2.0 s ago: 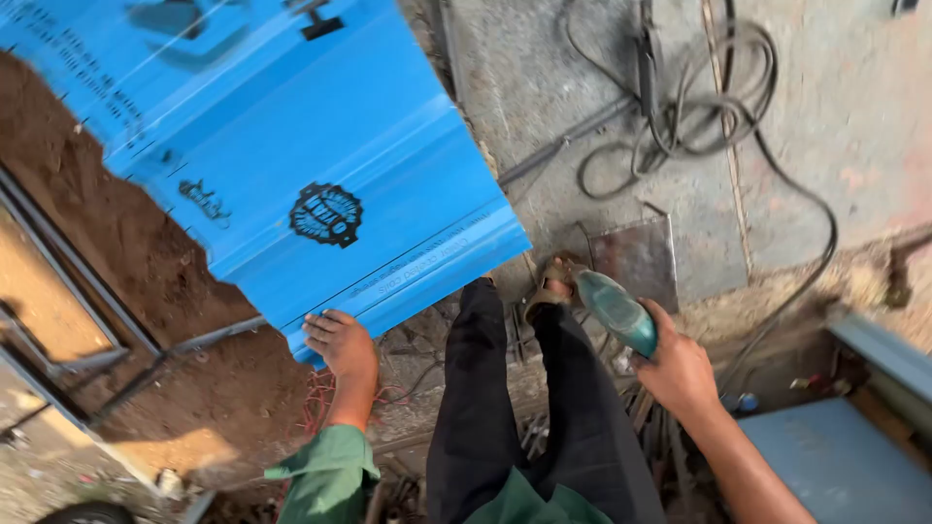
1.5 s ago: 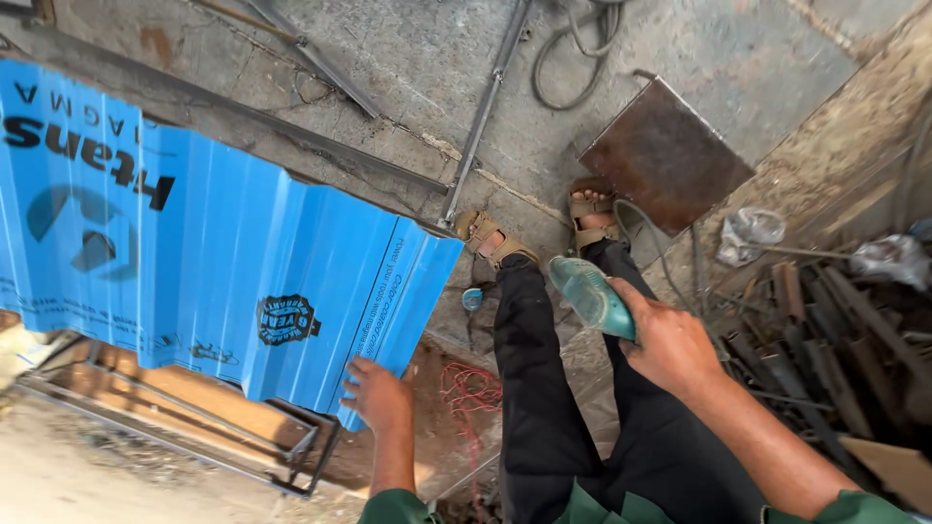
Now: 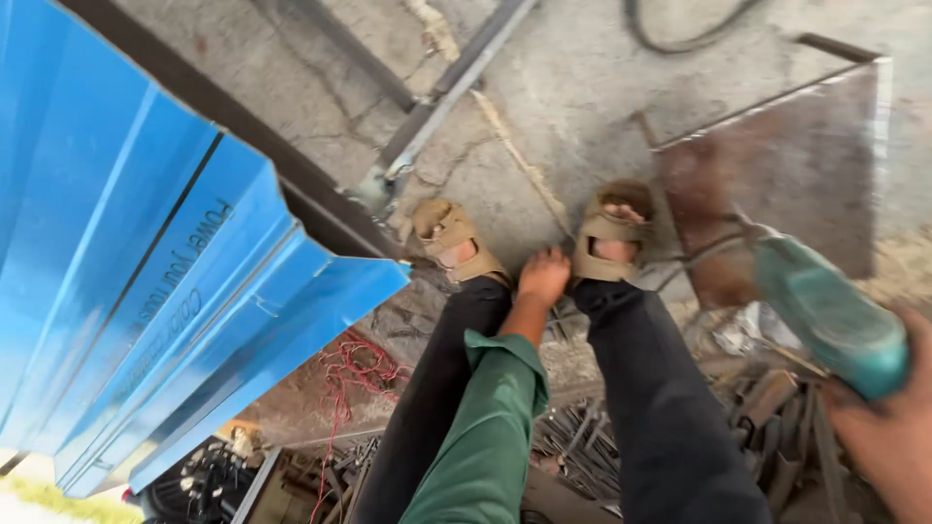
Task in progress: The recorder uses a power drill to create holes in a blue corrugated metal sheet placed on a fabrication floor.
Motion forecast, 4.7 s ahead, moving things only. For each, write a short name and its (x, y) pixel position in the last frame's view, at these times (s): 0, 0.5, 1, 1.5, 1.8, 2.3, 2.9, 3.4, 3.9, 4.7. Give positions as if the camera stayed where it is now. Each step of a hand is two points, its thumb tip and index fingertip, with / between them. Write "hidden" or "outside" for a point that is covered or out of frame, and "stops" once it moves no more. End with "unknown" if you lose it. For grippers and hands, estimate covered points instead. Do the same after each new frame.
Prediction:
teal power drill: (823, 311) (798, 306) (787, 306) (797, 298) (791, 302) (802, 351) outside outside outside outside
left hand: (560, 270)/(560, 265) (534, 261)/(533, 251) (408, 321)/(410, 311) (409, 315)/(410, 312) (356, 356)/(366, 364) (212, 495)/(235, 487) (80, 420)/(127, 425) (90, 424)/(135, 433) (91, 420)/(129, 430) outside/(124, 505)
right hand: (820, 381)/(878, 307) (800, 386)/(863, 311) (798, 372)/(849, 292) (820, 364)/(859, 281) (812, 370)/(852, 288) (823, 443)/(904, 392) outside outside outside outside

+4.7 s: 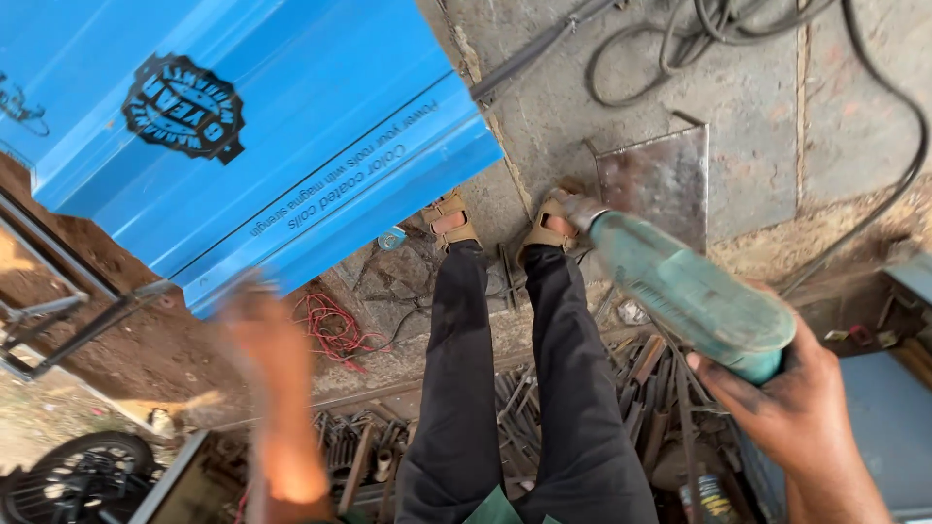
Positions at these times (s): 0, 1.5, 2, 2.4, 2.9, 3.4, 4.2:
teal power drill: (684, 290) (646, 335) (603, 273) (601, 252) (583, 227) (558, 201) (502, 212)
small silver screw: hidden (503, 222) (494, 170) (488, 164) (479, 159) (442, 183) (406, 198)
left hand: (261, 285)/(259, 274) (494, 228)/(511, 215) (490, 175)/(503, 158) (495, 168)/(505, 150) (490, 157)/(504, 140) (482, 168)/(489, 168) (466, 185)/(428, 110)
right hand: (700, 359)/(745, 293) (648, 398)/(664, 338) (639, 341)/(657, 256) (644, 322)/(651, 232) (638, 299)/(627, 190) (626, 270)/(595, 146) (586, 270)/(515, 158)

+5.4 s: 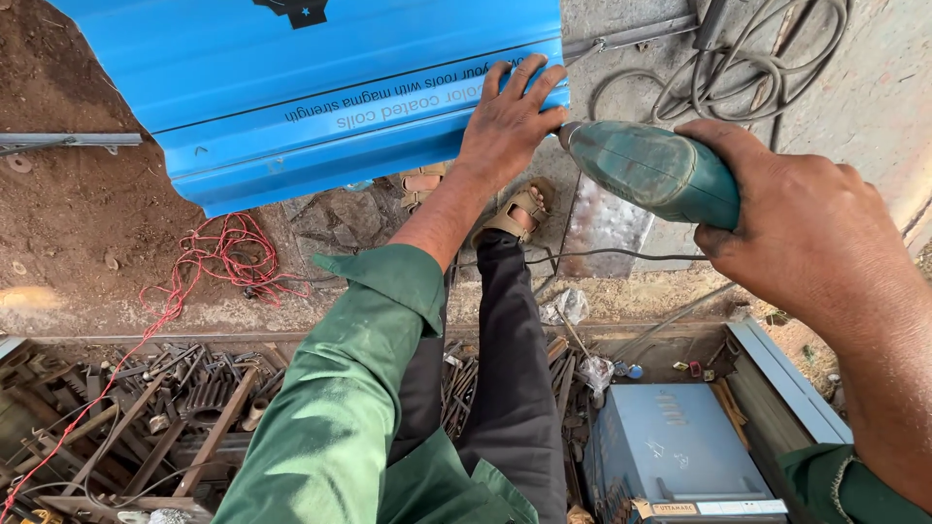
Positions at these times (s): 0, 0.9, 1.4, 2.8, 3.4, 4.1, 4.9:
teal power drill: (650, 170) (648, 158) (623, 156) (636, 206) (634, 205) (636, 192) (635, 191)
small silver screw: hidden hidden hidden (552, 146) (539, 139) (535, 128) (537, 128)
left hand: (533, 121)/(555, 120) (525, 107)/(556, 74) (553, 110)/(569, 68) (475, 155)/(433, 29) (475, 155)/(437, 33) (476, 150)/(438, 32) (478, 148)/(439, 32)
right hand: (706, 244)/(698, 130) (703, 260)/(710, 187) (698, 248)/(718, 189) (684, 280)/(687, 180) (679, 275)/(680, 176) (691, 265)/(678, 165) (692, 264)/(677, 163)

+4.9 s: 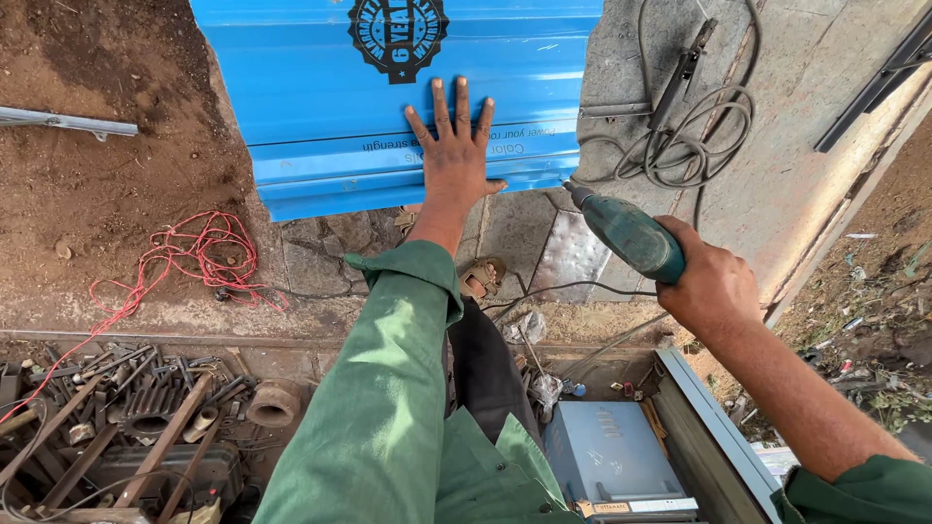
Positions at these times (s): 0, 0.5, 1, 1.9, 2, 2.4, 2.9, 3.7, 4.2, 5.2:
teal power drill: (631, 234) (629, 235) (631, 235) (629, 235) (628, 236) (630, 233) (630, 233) (630, 232) (628, 231) (617, 300)
left hand: (505, 187)/(492, 100) (504, 187)/(492, 99) (504, 187)/(491, 98) (506, 186)/(491, 98) (505, 185)/(492, 98) (504, 186)/(491, 97) (504, 186)/(491, 98) (504, 185)/(491, 97) (504, 182)/(490, 93) (519, 191)/(552, 135)
right hand: (666, 287)/(661, 219) (665, 285)/(661, 219) (666, 285)/(660, 219) (665, 285)/(657, 220) (664, 288)/(656, 221) (666, 280)/(658, 217) (667, 282)/(658, 218) (666, 282)/(658, 216) (666, 281)/(655, 216) (616, 340)/(646, 300)

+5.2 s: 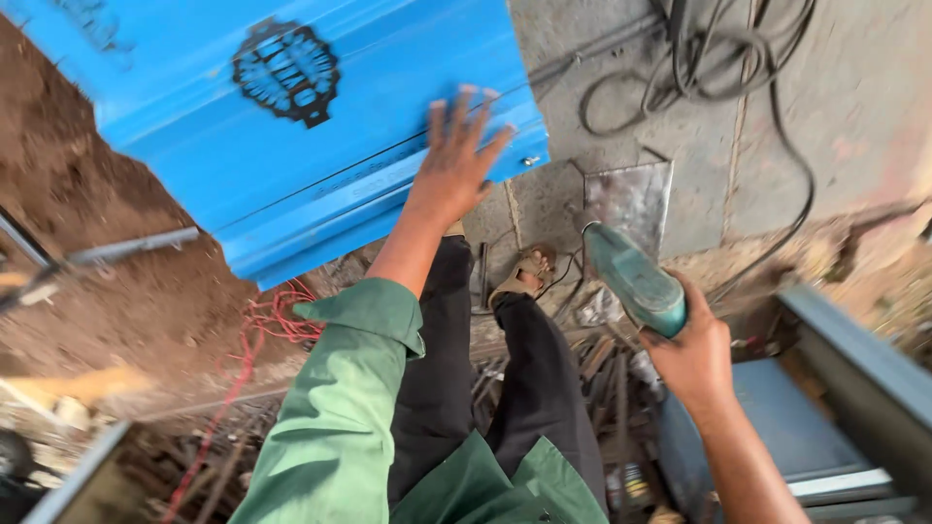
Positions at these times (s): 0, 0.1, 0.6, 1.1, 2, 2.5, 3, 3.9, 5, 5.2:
teal power drill: (633, 278) (628, 292) (634, 321) (620, 321) (620, 322) (616, 308) (612, 287) (613, 250) (608, 214) (605, 217)
small silver screw: hidden hidden hidden (519, 213) (536, 202) (542, 195) (540, 175) (537, 165) (513, 171) (510, 176)
left hand: (489, 186)/(497, 115) (507, 162)/(541, 140) (535, 161)/(540, 149) (517, 221)/(522, 204) (533, 202)/(550, 198) (533, 191)/(552, 189) (533, 179)/(555, 174) (536, 166)/(556, 165) (438, 209)/(371, 119) (377, 175)/(313, 87)
right hand: (645, 327)/(671, 270) (637, 339)/(667, 285) (635, 365)/(667, 320) (622, 373)/(654, 324) (621, 372)/(656, 322) (638, 355)/(656, 304) (653, 338)/(645, 279) (629, 322)/(654, 236) (650, 267)/(642, 176) (650, 268)/(633, 182)

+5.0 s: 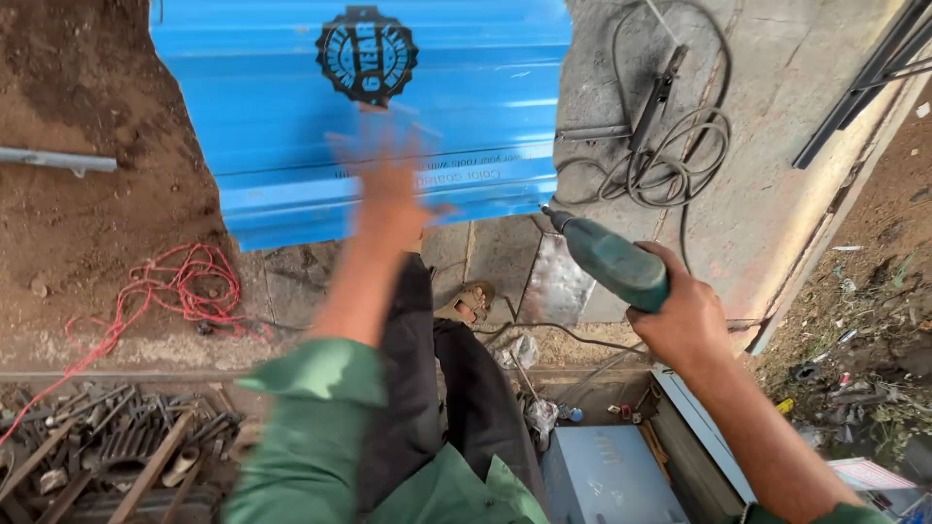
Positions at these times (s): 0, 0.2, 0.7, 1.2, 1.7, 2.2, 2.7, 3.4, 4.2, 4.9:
teal power drill: (612, 262) (609, 264) (604, 259) (594, 256) (600, 263) (610, 255) (605, 255) (579, 263) (626, 282) (605, 260)
left hand: (456, 219)/(429, 121) (402, 171)/(380, 75) stops
right hand: (636, 311)/(644, 240) (635, 311)/(637, 242) (635, 308)/(630, 237) (631, 305)/(617, 238) (625, 314)/(628, 244) (629, 305)/(641, 242) (631, 307)/(639, 238) (616, 315)/(601, 240) (617, 313)/(611, 316) (607, 311)/(644, 268)

